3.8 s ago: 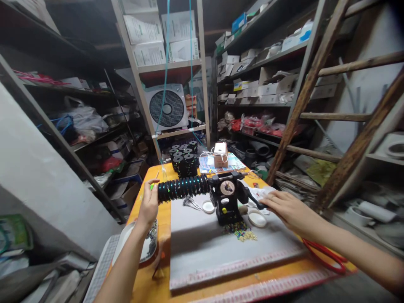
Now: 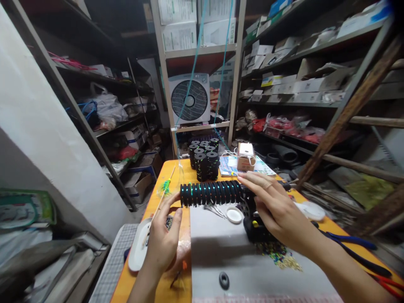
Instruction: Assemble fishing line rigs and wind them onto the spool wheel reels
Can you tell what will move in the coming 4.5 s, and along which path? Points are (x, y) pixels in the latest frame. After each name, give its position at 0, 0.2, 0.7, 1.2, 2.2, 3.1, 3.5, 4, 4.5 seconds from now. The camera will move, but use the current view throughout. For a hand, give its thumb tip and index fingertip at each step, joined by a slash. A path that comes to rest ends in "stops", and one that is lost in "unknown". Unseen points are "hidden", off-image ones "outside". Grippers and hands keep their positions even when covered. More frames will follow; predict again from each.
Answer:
black spool stack with teal-dotted rigs: (210, 193) (210, 193) (209, 193) (210, 193) (125, 200) (225, 166) (227, 165) (224, 168) (225, 170)
left hand: (179, 208)/(180, 194) (179, 207)/(180, 194) (180, 209)/(179, 195) (177, 210)/(179, 195) (100, 213)/(93, 192) (221, 163)/(227, 156) (225, 162)/(230, 156) (223, 167)/(228, 161) (158, 199)/(168, 183)
right hand: (258, 197)/(238, 179) (256, 198)/(239, 182) (224, 211)/(212, 183) (241, 193)/(223, 175) (147, 212)/(148, 190) (218, 172)/(225, 169) (223, 174)/(230, 172) (221, 174)/(228, 173) (212, 195)/(216, 189)

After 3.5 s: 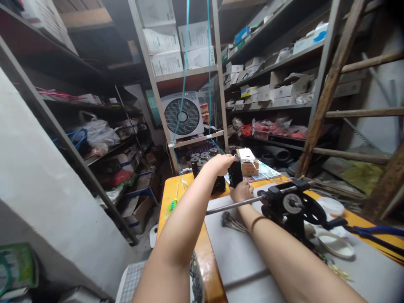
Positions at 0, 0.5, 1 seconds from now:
left hand: (235, 171)/(237, 164) (232, 176)/(235, 169) (179, 227)/(189, 205)
right hand: (232, 184)/(239, 181) (230, 184)/(236, 182) (231, 210)/(233, 201)

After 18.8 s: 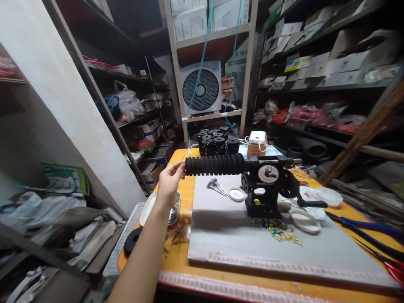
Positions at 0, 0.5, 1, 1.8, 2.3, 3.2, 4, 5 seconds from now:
black winder crank handle: (311, 203) (307, 200) (296, 161) (309, 201) (327, 196) (332, 197) stops
left hand: (185, 161)/(185, 163) (188, 164)/(186, 163) (188, 164)/(185, 162) (186, 155)/(185, 151) (188, 154)/(190, 155) (174, 152)/(173, 148) (175, 164)/(175, 159) (180, 163)/(182, 161)

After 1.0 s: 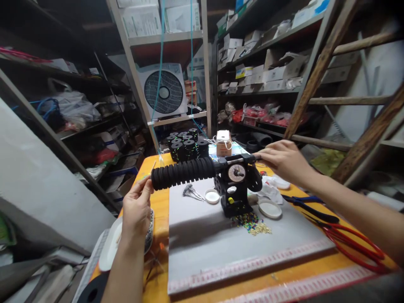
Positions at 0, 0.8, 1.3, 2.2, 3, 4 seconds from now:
black winder crank handle: (255, 158) (269, 193) (281, 186) (284, 185) stops
left hand: (153, 180)/(151, 176) (150, 168)/(149, 163) (152, 167)/(156, 166) (134, 168)/(132, 163) (137, 181)/(136, 175) (144, 179)/(146, 176)
right hand: (261, 162)/(254, 160) (273, 184)/(269, 189) (288, 178)/(285, 177) (277, 211)/(266, 208) (254, 230)/(254, 232) (246, 221)/(245, 224)

